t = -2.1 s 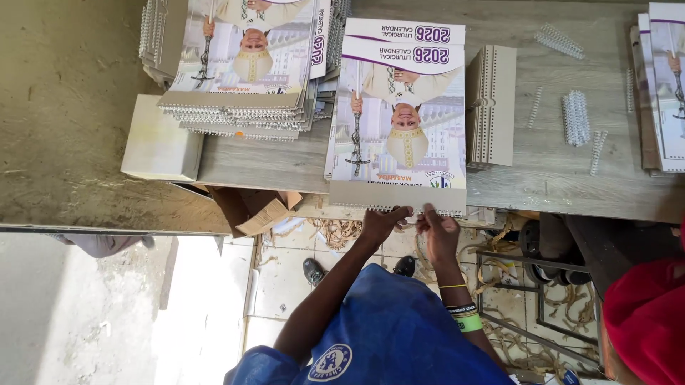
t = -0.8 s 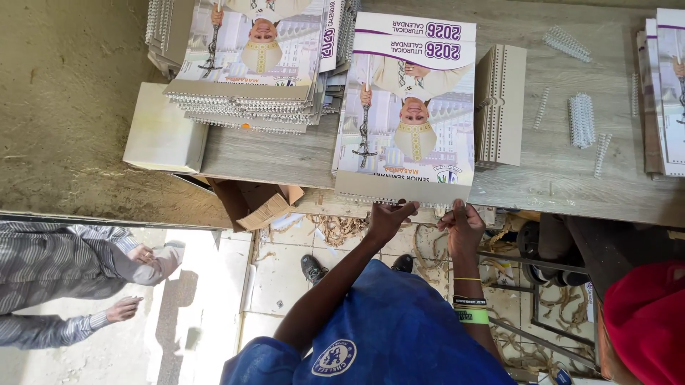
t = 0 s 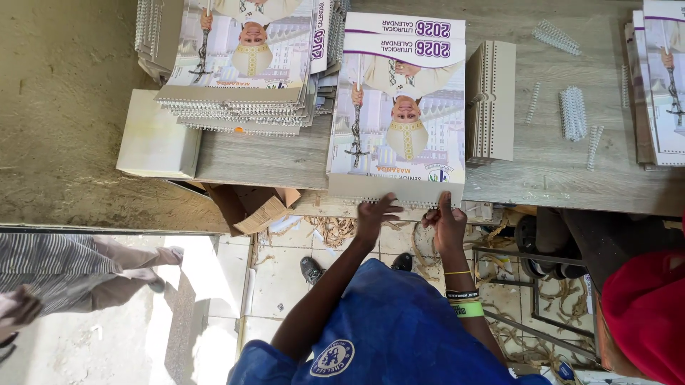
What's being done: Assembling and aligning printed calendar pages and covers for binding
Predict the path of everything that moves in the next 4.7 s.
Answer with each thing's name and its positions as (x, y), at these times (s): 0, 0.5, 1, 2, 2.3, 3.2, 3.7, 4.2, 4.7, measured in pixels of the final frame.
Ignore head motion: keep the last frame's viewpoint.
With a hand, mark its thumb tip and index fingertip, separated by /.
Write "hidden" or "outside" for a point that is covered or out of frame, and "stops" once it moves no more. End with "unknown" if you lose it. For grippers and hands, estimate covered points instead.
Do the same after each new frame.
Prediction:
2026 calendar with cardboard strip: (399, 119) (416, 120) (236, 4) (246, 30) stops
2026 calendar page set: (405, 25) (405, 25) (405, 25) (405, 25) (398, 97) (396, 116) (399, 116) (396, 130) (445, 80)
left hand: (393, 196)/(394, 204) (359, 198)/(354, 213) (196, 84)/(197, 99) (409, 179)/(413, 165) (413, 161)/(411, 160) (410, 184)/(414, 179) (316, 190)/(315, 192) (338, 195)/(339, 191) (355, 133)/(357, 127)
right hand: (448, 195)/(438, 212) (445, 207)/(433, 223) (288, 80)/(287, 99) (351, 234)/(346, 243) (421, 213)/(410, 216) (474, 151)/(436, 152) (447, 192)/(446, 168) (451, 201)/(451, 182) (475, 139)/(471, 138)

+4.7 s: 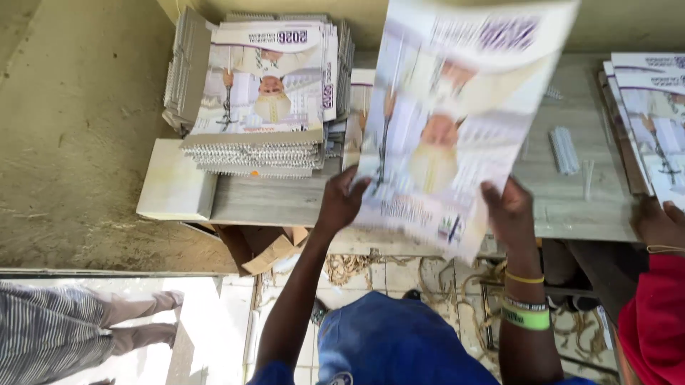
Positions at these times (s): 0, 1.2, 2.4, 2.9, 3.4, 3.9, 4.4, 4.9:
2026 calendar page set: (449, 126) (405, 175) (405, 167) (403, 172) (404, 170) (405, 169) (398, 165) (405, 166)
punched grey cardboard strip: hidden (503, 141) (466, 156) (437, 209) (409, 234) (407, 233) (401, 233) (408, 234)
white wire binding piece: (589, 179) (589, 179) (589, 179) (589, 179) (589, 179) (589, 179) (586, 173) (479, 197)
left hand: (369, 176)/(370, 170) (353, 236)/(356, 239) (358, 229)/(361, 234) (354, 228)/(360, 233) (344, 233)/(349, 236) (343, 233)/(348, 236) (338, 233)/(342, 238) (346, 234)/(352, 236)
right hand: (483, 179)/(479, 178) (485, 198)/(483, 195) (524, 197)/(509, 190) (495, 243)/(499, 236) (474, 243)/(475, 231) (528, 223)/(525, 216) (593, 180)/(599, 183) (492, 205)/(483, 203)

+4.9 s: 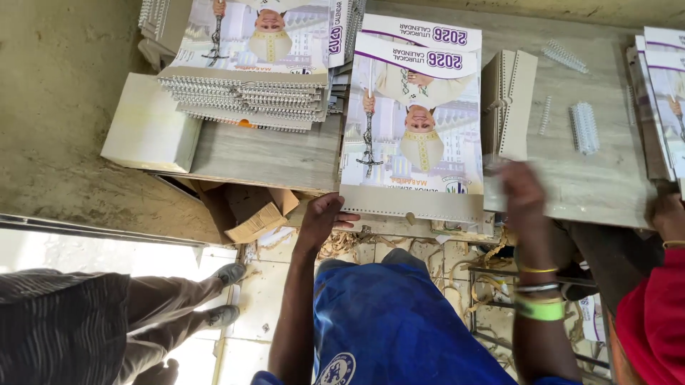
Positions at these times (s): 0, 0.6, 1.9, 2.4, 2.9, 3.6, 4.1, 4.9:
2026 calendar page set: (415, 124) (414, 127) (405, 135) (404, 130) (410, 125) (415, 124) stops
white wire binding piece: (495, 166) (361, 220) (360, 222) (357, 217) (358, 209) (364, 206) (363, 201) (367, 205)
white wire binding piece: (545, 114) (545, 114) (545, 114) (545, 114) (545, 114) (542, 148) (493, 227) (440, 221)
left hand: (341, 200)/(348, 203) (344, 202)/(353, 204) (351, 215)/(351, 208) (367, 215)/(371, 217) (372, 203)/(376, 214) (382, 201)/(382, 213) (405, 201)/(413, 212) (418, 214)/(412, 215)
right hand: (508, 176)/(498, 174) (372, 225)/(358, 220) (391, 211)/(394, 224) (385, 206)/(378, 226) (539, 121)/(555, 110) (532, 145)/(546, 151) (511, 214)/(506, 220) (428, 214)/(425, 224)

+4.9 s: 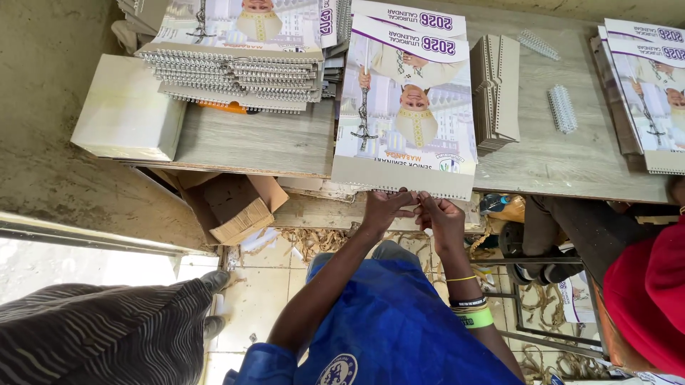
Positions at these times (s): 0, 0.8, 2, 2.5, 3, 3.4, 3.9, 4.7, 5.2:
2026 calendar page set: (409, 105) (406, 102) outside (252, 0) stops
2026 calendar page set: (410, 17) (410, 17) (410, 17) (410, 17) (410, 17) (404, 81) (404, 82) (428, 49) (413, 90)
punched grey cardboard strip: (402, 179) (398, 177) (331, 57) (238, 47) stops
white wire binding piece: (364, 186) (360, 184) (264, 79) hidden hidden hidden hidden hidden hidden
white wire binding piece: (439, 197) (435, 201) (396, 107) hidden hidden hidden hidden hidden hidden
left hand: (415, 194)/(407, 196) (414, 195)/(407, 199) (280, 64)/(287, 92) (245, 64)/(227, 79) (411, 157)/(411, 142) (413, 137)/(412, 135) (412, 140)/(413, 131) (331, 129)/(358, 147) (344, 176)/(346, 177)
right hand: (424, 194)/(421, 206) (457, 191)/(452, 201) (400, 79)/(390, 96) (332, 74)/(333, 99) (470, 130)/(464, 149) (461, 150)/(456, 168) (440, 151)/(434, 125) (459, 132)/(463, 155) (521, 123)/(523, 129)

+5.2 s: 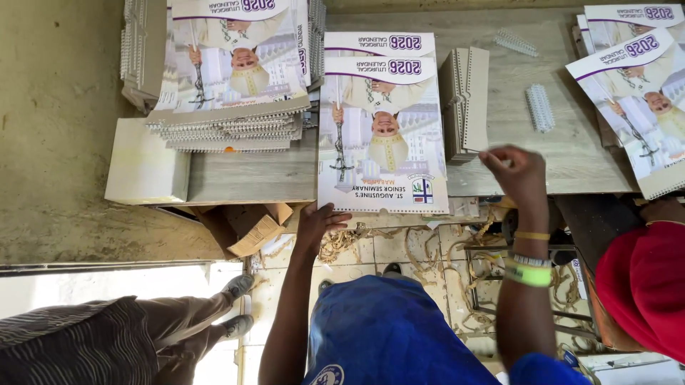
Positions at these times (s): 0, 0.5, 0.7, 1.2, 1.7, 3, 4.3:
2026 calendar page set: (381, 132) (391, 128) (391, 129) (389, 126) (381, 121) (385, 102) (417, 101)
punched grey cardboard strip: (477, 98) (477, 98) (477, 98) (479, 93) (409, 162) (389, 189) (405, 185)
bunch of white wire bindings: (539, 108) (539, 108) (539, 108) (539, 108) (539, 108) (539, 108) (558, 86)
left hand: (333, 205)/(336, 204) (337, 207)/(341, 207) (336, 206)/(340, 206) (335, 203)/(339, 206) (330, 202)/(339, 206) (328, 197)/(335, 205) (340, 192)/(342, 192)
right hand: (479, 155)/(482, 160) (475, 143)/(468, 137) (475, 148)/(469, 137) (480, 146)/(467, 136) (472, 199)/(462, 192) (539, 130)/(540, 124) (569, 85)/(589, 79)

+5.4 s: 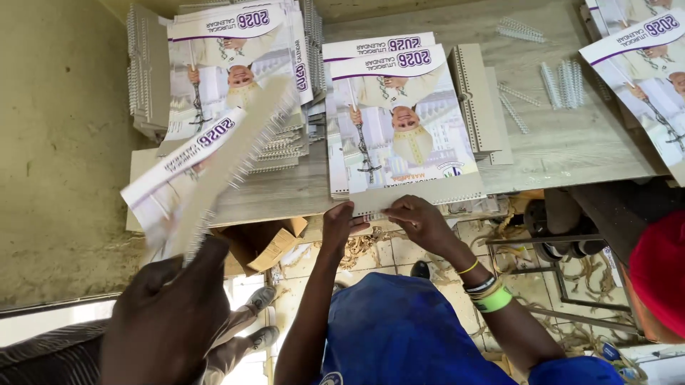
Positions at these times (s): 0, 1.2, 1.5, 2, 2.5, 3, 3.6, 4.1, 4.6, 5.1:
punched grey cardboard strip: (416, 196) (414, 195) (413, 194) (413, 193) (407, 196) (410, 194) (410, 193) (408, 194) (410, 193) (394, 191)
white wire binding piece: (380, 215) (381, 213) (379, 211) (380, 209) (373, 211) (377, 209) (378, 209) (376, 208) (379, 209) (360, 201)
white wire binding piece: (514, 113) (514, 113) (514, 113) (514, 113) (503, 110) (445, 192) (451, 202) (447, 202) (449, 201) (434, 204)
left hand: (351, 204)/(357, 204) (362, 212)/(357, 200) (367, 210)/(357, 198) (382, 205)/(389, 214) (380, 204)/(386, 216) (413, 198)/(416, 206) (424, 204)/(417, 204) (428, 204)/(423, 203) (420, 204)/(420, 209) (355, 194)/(357, 216)
right hand: (396, 218)/(382, 211) (403, 202)/(407, 212) (409, 199)/(410, 214) (434, 199)/(433, 226) (506, 92)/(507, 94) (448, 193)/(438, 188) (442, 206)/(443, 225) (472, 190)/(468, 198) (453, 191)/(450, 208) (438, 195)/(427, 222)

